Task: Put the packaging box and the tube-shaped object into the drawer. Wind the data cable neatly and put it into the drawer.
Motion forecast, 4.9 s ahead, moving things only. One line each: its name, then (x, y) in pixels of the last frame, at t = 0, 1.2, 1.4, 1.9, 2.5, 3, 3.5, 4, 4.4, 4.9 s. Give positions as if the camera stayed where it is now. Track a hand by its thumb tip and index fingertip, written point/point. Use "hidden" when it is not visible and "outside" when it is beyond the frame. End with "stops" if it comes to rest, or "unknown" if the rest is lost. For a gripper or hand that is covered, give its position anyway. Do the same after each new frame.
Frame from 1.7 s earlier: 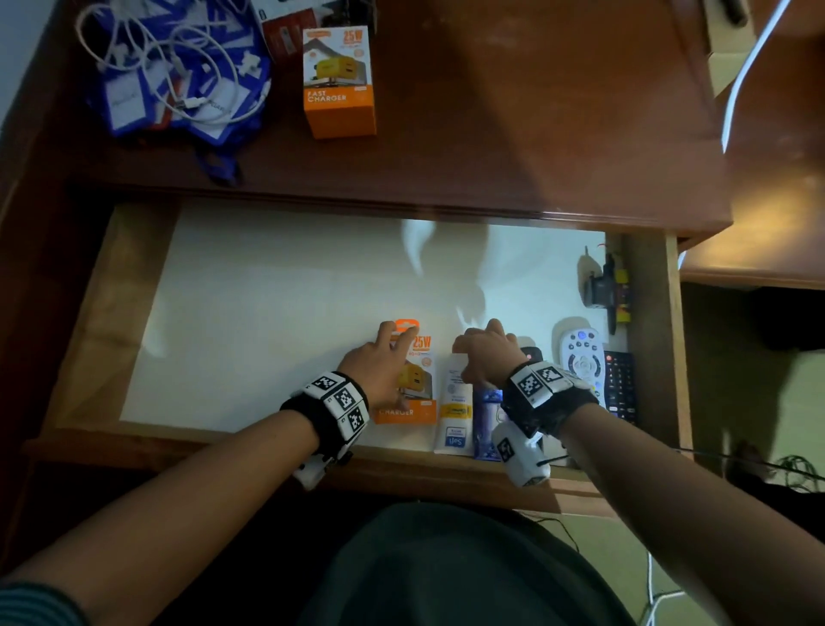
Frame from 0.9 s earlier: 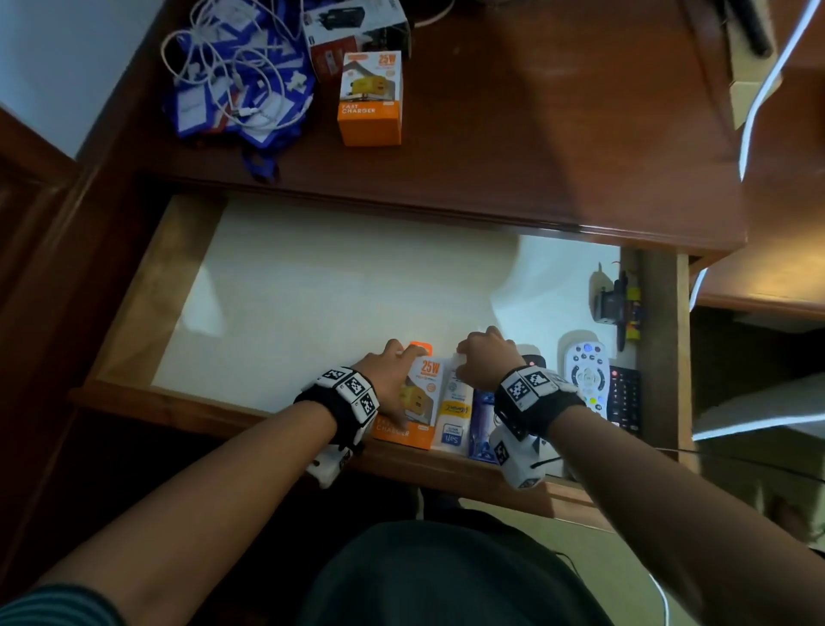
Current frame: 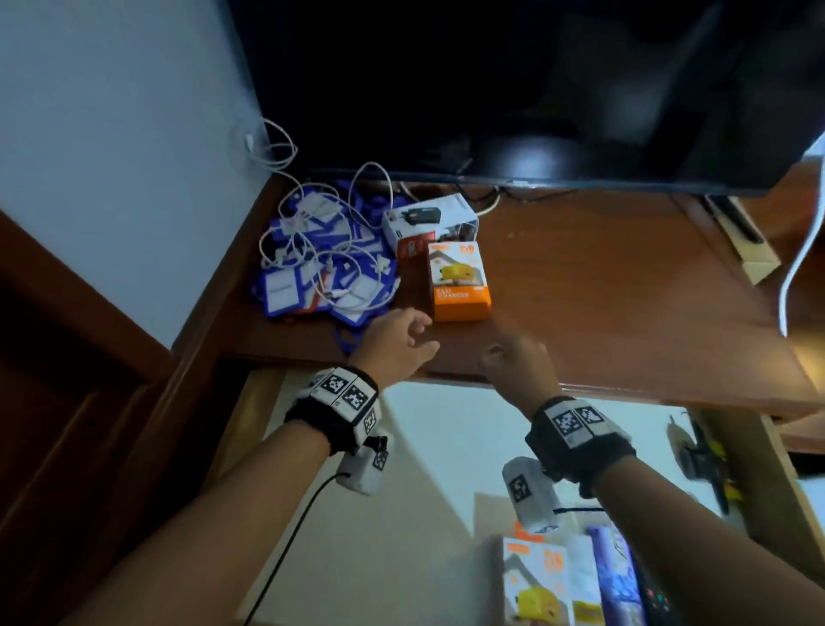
orange and white charger box: (458, 279) (475, 319) (495, 372) (508, 505) (445, 534) (451, 555) (471, 608) (458, 573) stops
white Onesam charger box: (431, 222) (458, 239) (486, 250) (431, 471) (389, 542) (397, 557) (422, 583) (422, 588) (416, 591) (389, 552)
left hand: (436, 344)/(429, 323) (440, 262)/(437, 226) (482, 286)/(458, 248) (431, 509)/(392, 459) (396, 562)/(382, 493) (407, 579)/(389, 510) (421, 605)/(406, 492) (424, 605)/(391, 490) (401, 543)/(373, 489) (316, 368)/(312, 342)
right hand: (490, 359)/(492, 367) (461, 364)/(474, 339) (480, 417)/(499, 393) (504, 510)/(519, 484) (416, 578)/(423, 516) (444, 545)/(443, 489) (456, 566)/(463, 534) (499, 549)/(485, 531) (482, 497)/(476, 474) (435, 365)/(457, 341)

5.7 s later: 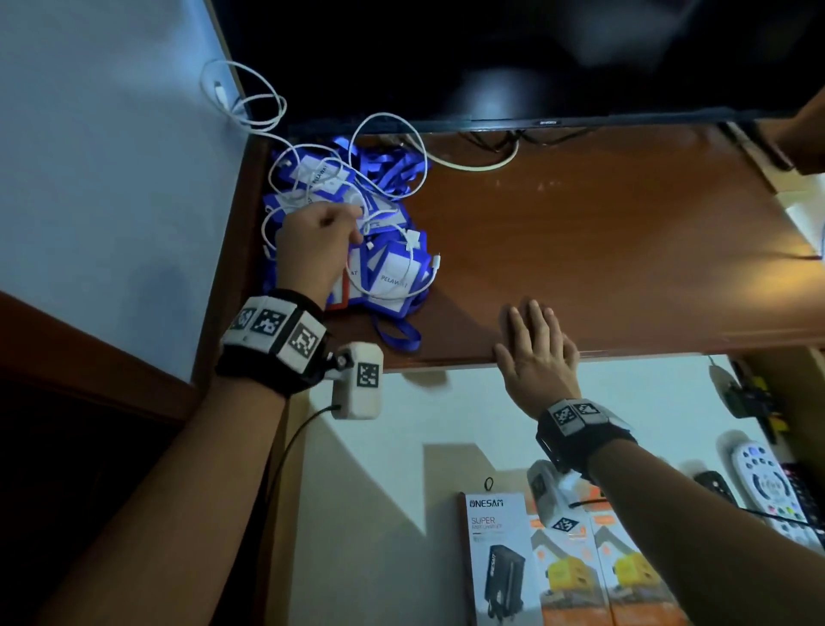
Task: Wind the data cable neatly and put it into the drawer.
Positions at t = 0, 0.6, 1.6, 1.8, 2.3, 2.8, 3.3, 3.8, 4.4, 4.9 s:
long white data cable: (355, 210) (427, 208) (314, 246) (368, 72) outside (693, 95) (651, 128) (665, 64) outside outside
tangled white cable: (391, 262) (391, 262) (391, 262) (391, 262) (432, 218) (389, 213) (367, 199) (466, 233) (481, 289) (410, 214)
left hand: (351, 206)/(361, 228) (420, 243)/(447, 230) (80, 316)/(86, 317) (176, 299)/(148, 247) (468, 174)/(447, 135) (404, 116)/(399, 131) (351, 88)/(342, 106) outside/(704, 30) (498, 163)/(485, 187) outside
right hand: (501, 346)/(515, 310) (442, 323)/(505, 245) (445, 188)/(401, 142) (451, 8)/outside outside outside outside (784, 93)/(803, 31) outside outside

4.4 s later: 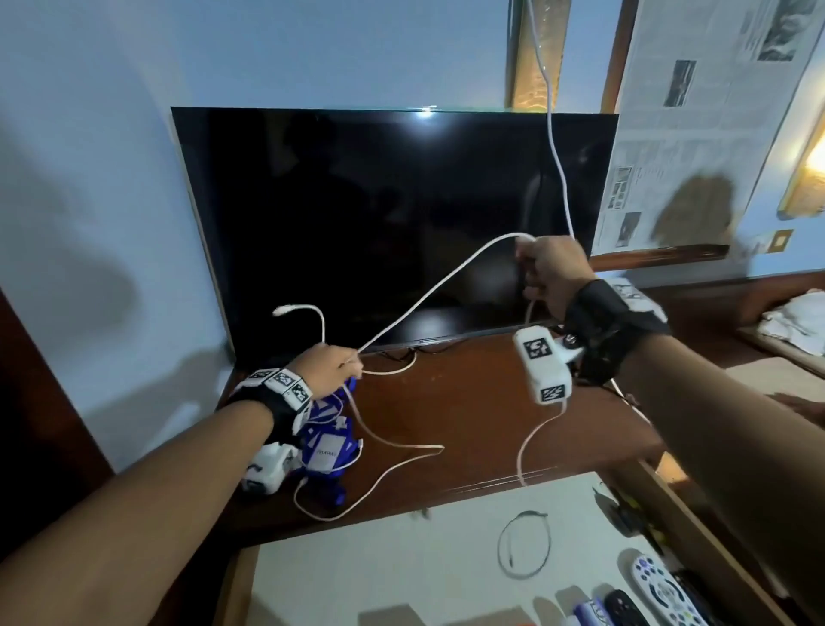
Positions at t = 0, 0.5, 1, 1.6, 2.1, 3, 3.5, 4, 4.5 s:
long white data cable: (445, 280) (439, 296) (390, 344) (418, 301) (498, 277) (466, 405) (397, 447) (372, 486) (340, 451)
tangled white cable: (374, 439) (325, 395) (310, 436) (418, 425) (418, 418) (286, 448) stops
left hand: (355, 364)/(354, 375) (299, 278)/(304, 298) (382, 258)/(390, 275) (405, 328)/(402, 351) (389, 329)/(400, 337) (381, 384)/(367, 355) (354, 446)/(371, 475) (279, 480)/(288, 509) (216, 466)/(244, 458)
right hand: (515, 254)/(517, 255) (581, 292)/(585, 295) (458, 348)/(452, 321) (427, 298)/(435, 302) (509, 285)/(518, 289) (455, 370)/(465, 378) (452, 452)/(461, 455) (455, 496)/(465, 487) (412, 505)/(417, 515)

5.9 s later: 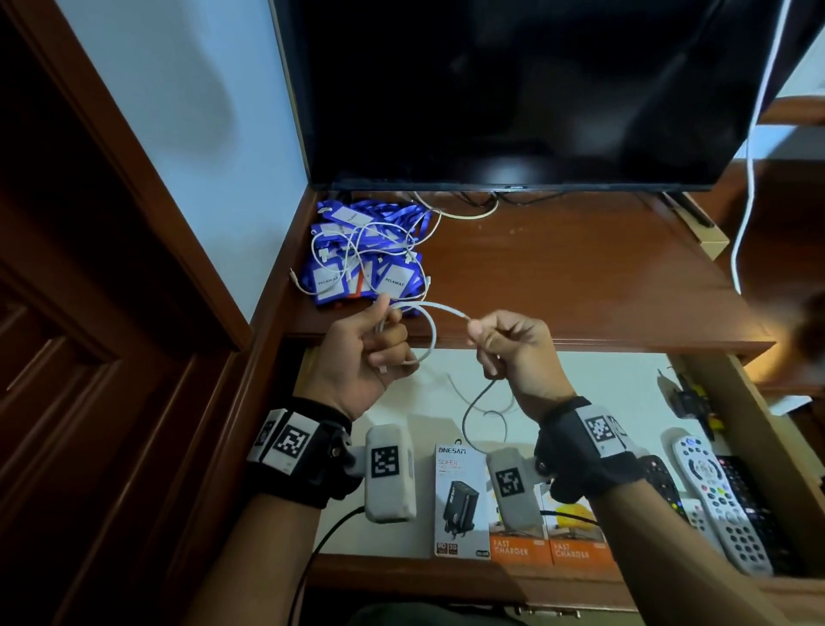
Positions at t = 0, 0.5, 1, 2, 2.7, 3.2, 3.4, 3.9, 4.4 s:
long white data cable: (423, 316) (366, 271) (407, 320) (433, 317) (422, 338) (439, 345) (407, 321) (362, 320) (408, 349)
left hand: (388, 296)/(393, 317) (329, 258)/(327, 284) (371, 274)/(398, 283) (400, 287)/(397, 320) (410, 297)/(427, 322) (424, 311)/(428, 341) (377, 291)/(378, 321) (345, 296)/(353, 327) (405, 322)/(411, 355)
right hand: (471, 325)/(477, 344) (457, 354)/(464, 365) (451, 361)/(465, 385) (486, 328)/(504, 346) (436, 367)/(445, 383) (457, 312)/(463, 330) (447, 351)/(466, 365) (383, 388)/(392, 401) (415, 318)/(422, 341)

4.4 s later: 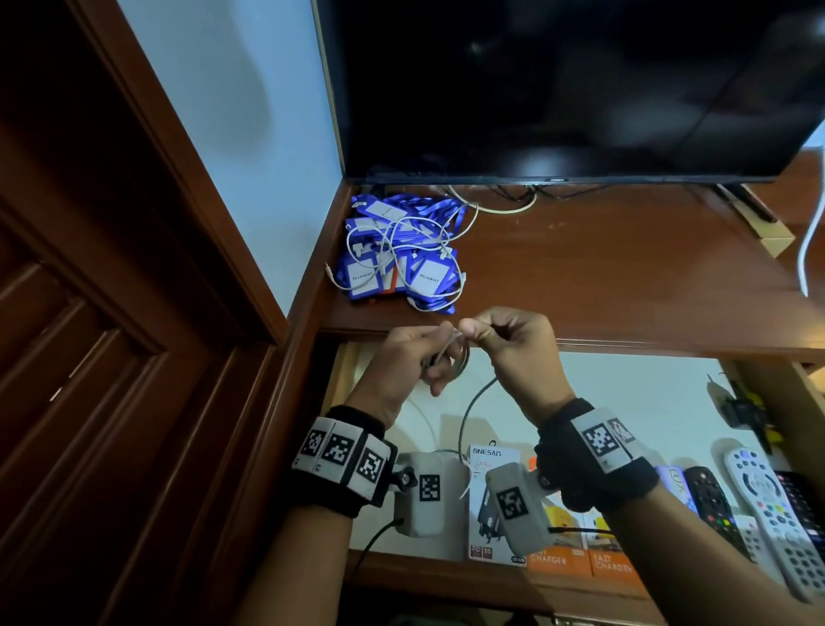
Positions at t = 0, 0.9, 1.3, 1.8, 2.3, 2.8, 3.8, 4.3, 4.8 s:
long white data cable: (451, 351) (393, 305) (429, 331) (365, 305) (412, 314) (453, 351) (468, 356) (393, 333) (409, 340)
left hand: (448, 322)/(455, 357) (374, 279)/(377, 308) (429, 297)/(434, 333) (343, 276)/(352, 290) (411, 308)/(427, 323) (452, 334)/(469, 355) (450, 329)/(475, 352) (372, 303)/(409, 316) (412, 311)/(418, 327)
right hand: (459, 319)/(466, 343) (405, 379)/(412, 389) (439, 302)/(445, 322) (484, 358)/(495, 369) (445, 368)/(460, 385) (483, 319)/(497, 350) (500, 310)/(499, 334) (531, 381)/(550, 398) (536, 373)/(547, 381)

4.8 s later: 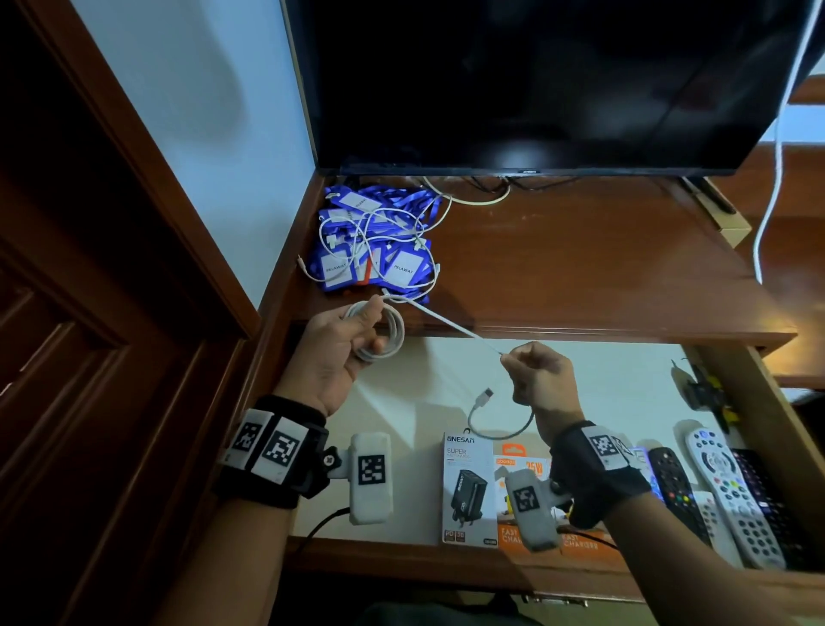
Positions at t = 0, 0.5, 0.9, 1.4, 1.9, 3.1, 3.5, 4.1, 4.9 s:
long white data cable: (378, 329) (334, 321) (370, 353) (369, 327) (423, 350) (376, 317) (391, 310) (376, 312) (413, 329)
left hand: (379, 299)/(385, 315) (317, 299)/(323, 310) (382, 327)/(374, 343) (374, 304)/(369, 325) (414, 323)/(433, 345) (375, 301)/(372, 316) (394, 296)/(397, 297) (375, 298)/(381, 305) (424, 329)/(423, 333)
right hand: (505, 360)/(515, 367) (472, 390)/(468, 400) (521, 366)/(514, 368) (452, 422)/(439, 431) (467, 333)/(462, 349) (441, 396)/(448, 409) (446, 391)/(446, 408) (464, 369)/(454, 381) (452, 371)/(463, 387)

